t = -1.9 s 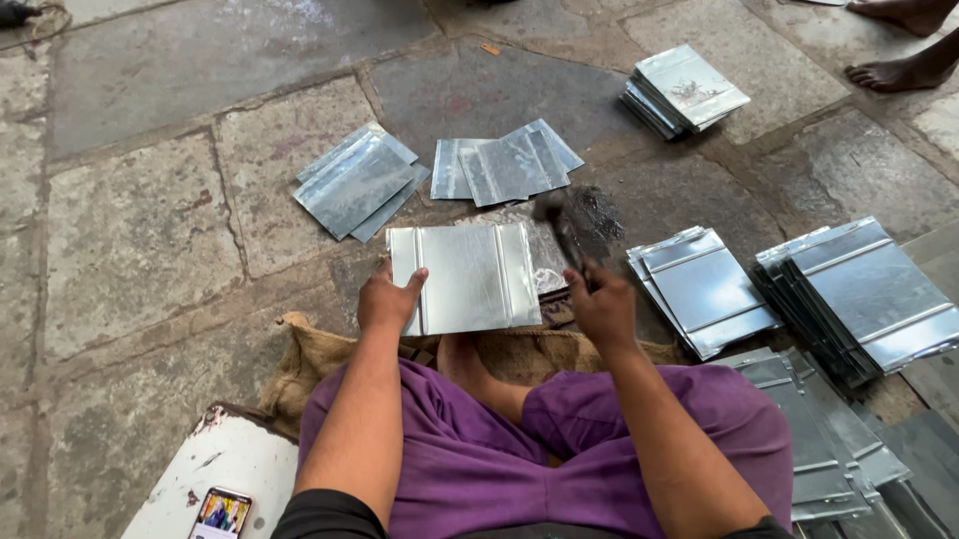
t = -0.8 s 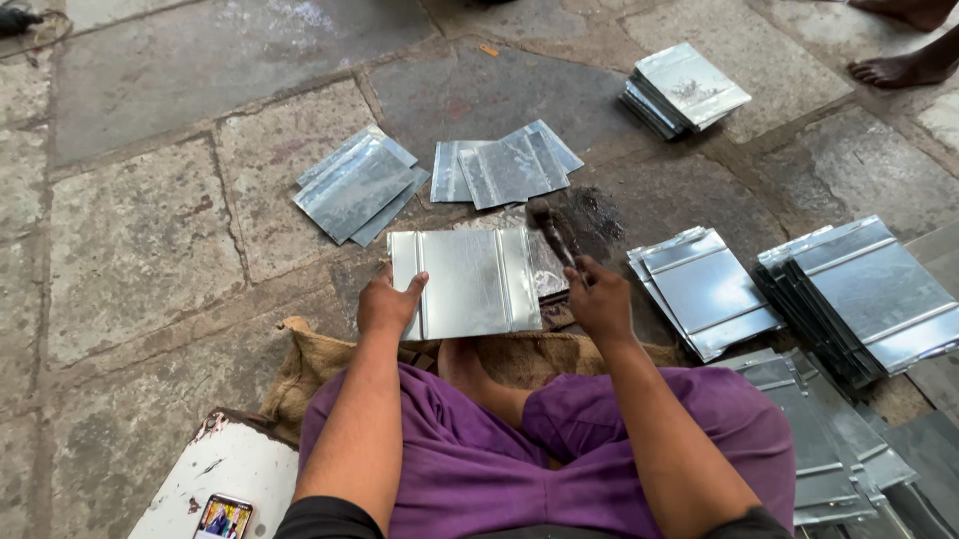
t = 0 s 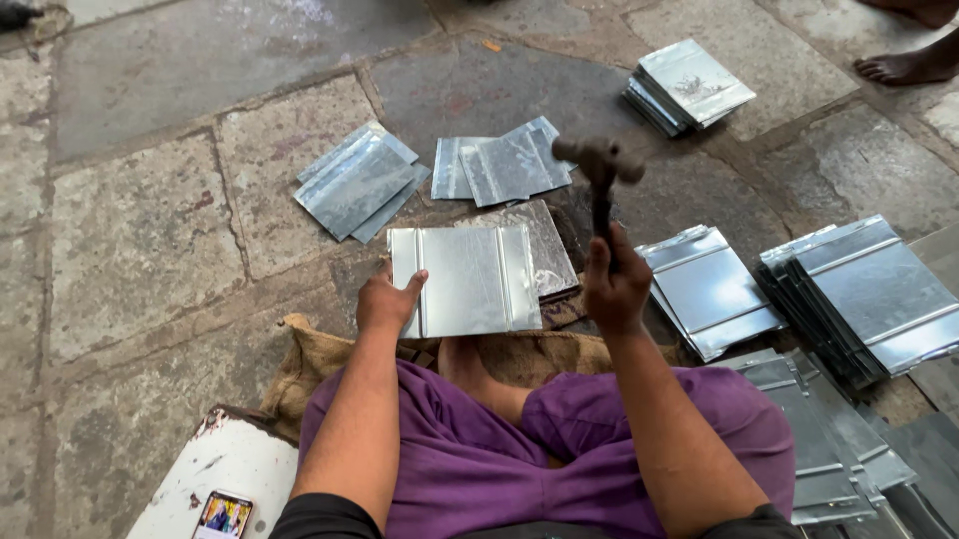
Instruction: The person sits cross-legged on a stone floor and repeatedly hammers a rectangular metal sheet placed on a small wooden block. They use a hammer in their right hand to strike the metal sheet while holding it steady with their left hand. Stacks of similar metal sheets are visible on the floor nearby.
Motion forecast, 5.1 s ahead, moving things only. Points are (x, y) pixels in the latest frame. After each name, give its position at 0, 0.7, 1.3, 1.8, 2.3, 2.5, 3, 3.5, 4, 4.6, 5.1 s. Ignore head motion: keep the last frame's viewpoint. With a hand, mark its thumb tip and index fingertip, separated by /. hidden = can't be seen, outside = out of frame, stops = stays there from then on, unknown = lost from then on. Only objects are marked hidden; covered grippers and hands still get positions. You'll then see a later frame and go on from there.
ribbed rectangular metal sheet: (465, 280) (462, 281) (453, 259) (452, 244) stops
hammer: (601, 195) (564, 234) (569, 253) (712, 188) (547, 268) (644, 192) (538, 248) (539, 283) (775, 346) (845, 359) (707, 187)
left hand: (428, 274)/(394, 266) (421, 276)/(393, 279) (418, 262)/(387, 270) (417, 248)/(378, 253) (416, 246)/(378, 248) (416, 245)/(375, 246) (413, 242)/(389, 244) stops
right hand: (596, 244)/(591, 236) (573, 264)/(579, 264) (578, 288)/(584, 284) (697, 264)/(695, 240) (569, 313)/(569, 308) (646, 265)/(638, 247) (567, 298)/(569, 294) (561, 321)/(566, 325) (687, 337)/(659, 301) (761, 366)/(723, 309) (676, 273)/(657, 268)

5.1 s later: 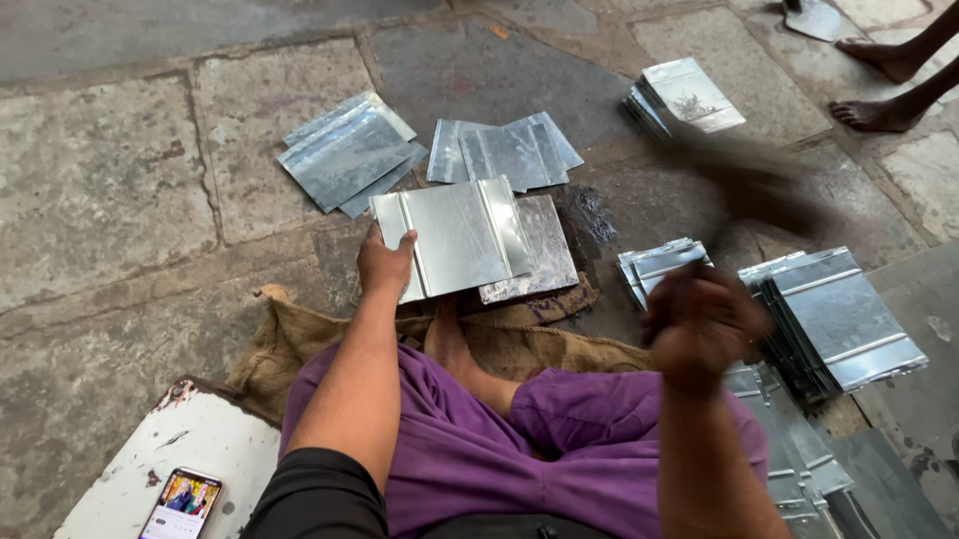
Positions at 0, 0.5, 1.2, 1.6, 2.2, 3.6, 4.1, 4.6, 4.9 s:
ribbed rectangular metal sheet: (451, 237) (453, 243) (455, 242) (458, 247) (461, 252) (463, 254) stops
hammer: (734, 217) (557, 244) (597, 225) (613, 290) (617, 298) (535, 277) (755, 421) (839, 379) (527, 279)
right hand: (697, 292)/(675, 286) (576, 293)/(567, 315) (600, 295)/(581, 315) (592, 338)/(583, 338) (605, 333)/(592, 336) (554, 320)/(557, 346) (680, 400)/(639, 357) (749, 360)/(689, 334) (555, 317)/(553, 326)

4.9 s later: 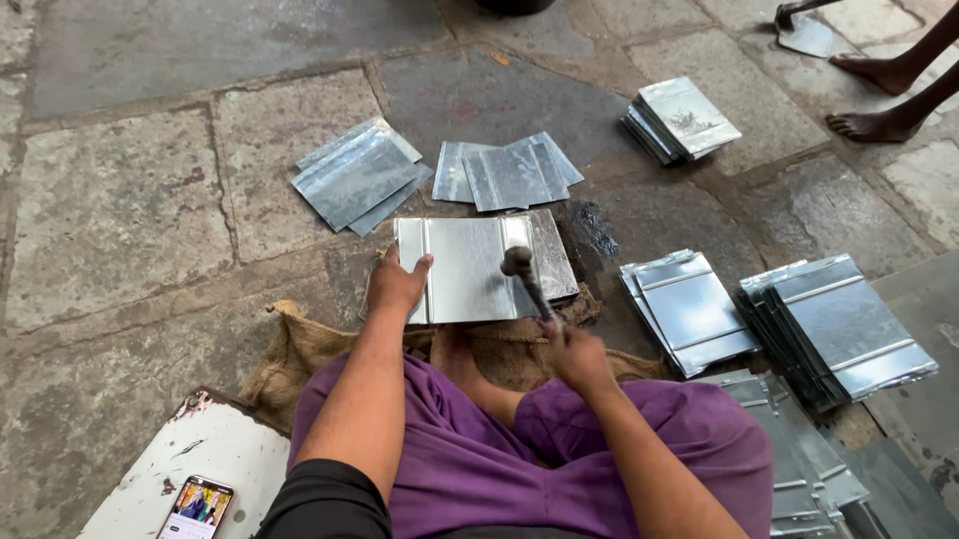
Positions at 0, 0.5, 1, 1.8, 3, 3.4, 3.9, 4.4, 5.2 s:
hammer: (530, 284) (768, 418) (834, 293) (777, 405) (842, 378) (600, 211) (537, 273) (812, 448) (597, 269)
left hand: (430, 259)/(393, 244) (433, 258)/(394, 245) (434, 260)/(396, 246) (434, 265)/(393, 249) (433, 263)/(403, 248) (434, 259)/(400, 243) (433, 268)/(404, 254) (436, 265)/(403, 248) (437, 268)/(408, 257)
right hand: (558, 321)/(557, 331) (687, 374)/(650, 344) (743, 332)/(694, 310) (683, 382)/(642, 348) (757, 375)/(726, 332) (607, 279)/(587, 304) (561, 310)/(556, 322) (718, 398)/(681, 342) (595, 319)/(590, 315)

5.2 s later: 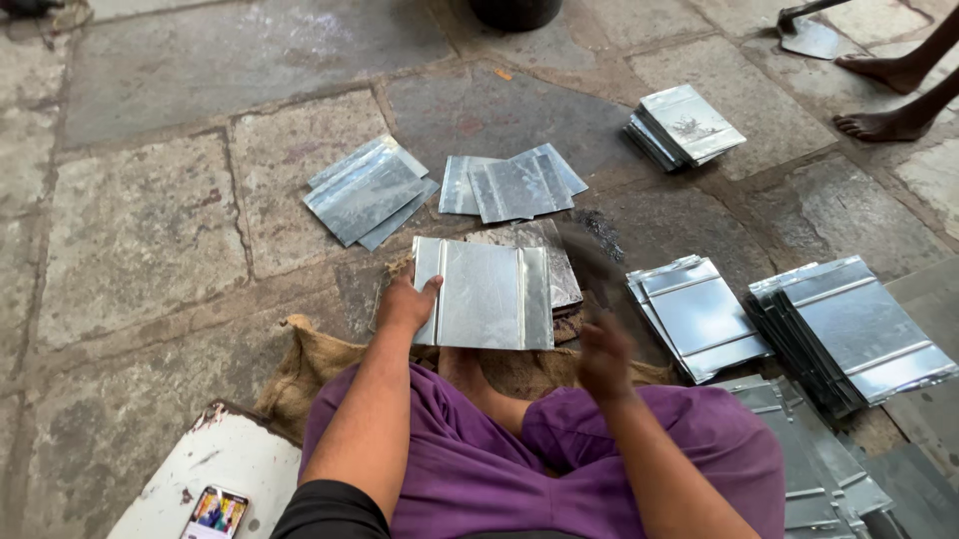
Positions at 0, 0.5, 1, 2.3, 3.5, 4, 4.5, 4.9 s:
ribbed rectangular metal sheet: (481, 293) (479, 297) (478, 293) (480, 302) (471, 289) (464, 269) stops
hammer: (595, 277) (832, 406) (790, 195) (547, 263) (667, 246) (757, 313) (585, 282) (784, 416)
left hand: (439, 280)/(411, 270) (437, 278)/(406, 264) (436, 279)/(409, 266) (438, 284)/(407, 272) (420, 285)/(396, 282) (429, 266)/(388, 266) stops
right hand: (595, 327)/(590, 323) (749, 378)/(718, 328) (690, 299)/(670, 287) (575, 305)/(573, 307) (649, 297)/(630, 308) (681, 354)/(670, 332) (593, 346)/(593, 349) (669, 387)/(656, 365)

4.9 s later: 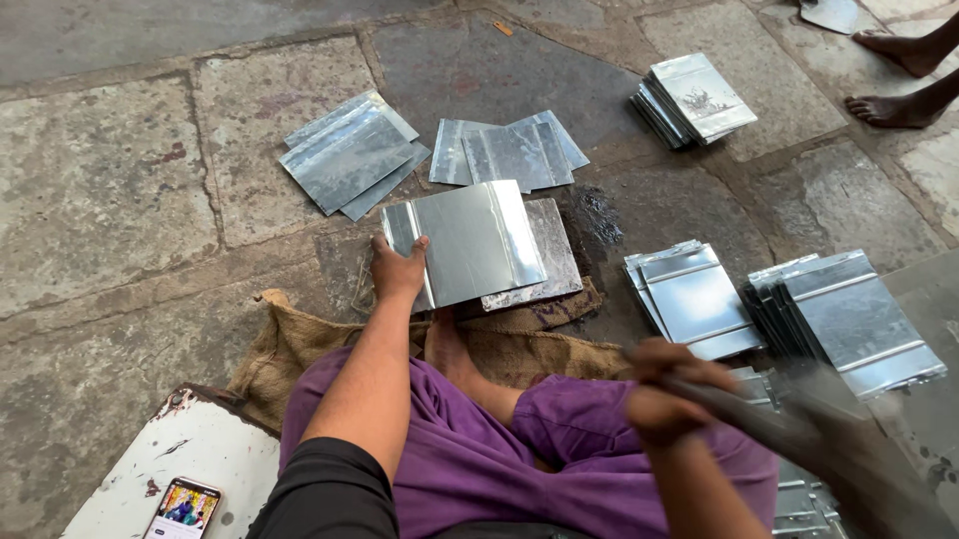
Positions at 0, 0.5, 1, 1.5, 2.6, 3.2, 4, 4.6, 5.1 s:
hammer: (802, 437) (849, 299) (616, 258) (554, 294) (759, 334) (845, 383) (544, 286) (539, 285) (766, 348)
right hand: (681, 398)/(667, 372) (727, 339)/(722, 311) (607, 314)/(607, 292) (579, 322)/(582, 309) (625, 324)/(623, 309) (699, 338)/(696, 318) (567, 320)/(568, 306) (568, 316)/(571, 300) (637, 322)/(652, 295)

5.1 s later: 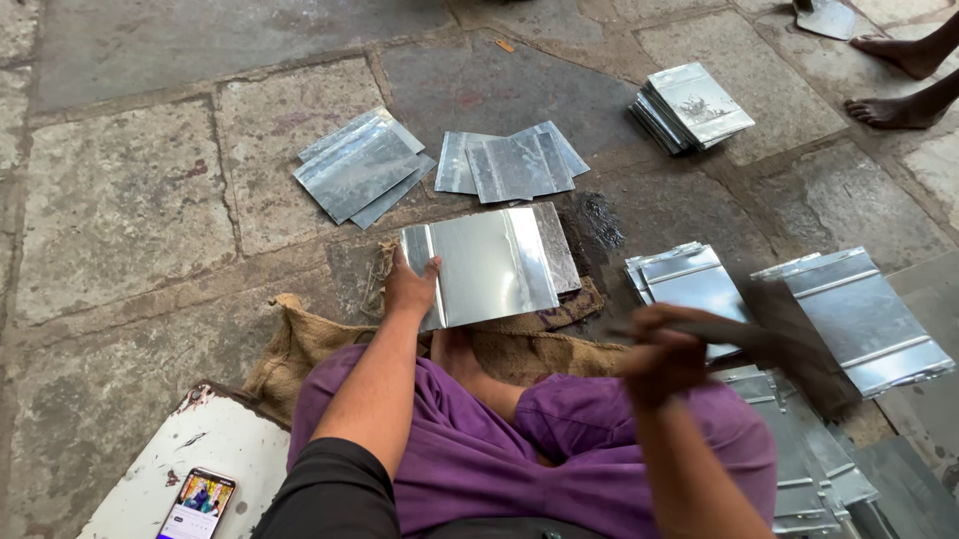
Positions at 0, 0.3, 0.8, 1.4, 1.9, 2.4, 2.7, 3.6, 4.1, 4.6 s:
ribbed rectangular metal sheet: (478, 266) (474, 267) (479, 263) (476, 265) (479, 273) (480, 275) (481, 277) (483, 280) (484, 286) (488, 288)
hammer: (761, 340) (619, 222) (559, 269) (547, 274) (657, 268) (816, 250) (560, 252) (775, 205) (630, 205) (575, 235)
right hand: (634, 318)/(649, 291) (620, 283)/(632, 258) (572, 304)/(572, 299) (572, 307)/(578, 285) (614, 300)/(630, 276) (682, 290)/(712, 255) (572, 292)/(581, 272) (682, 275)/(709, 241) (626, 266)/(645, 239) (584, 279)/(597, 256)

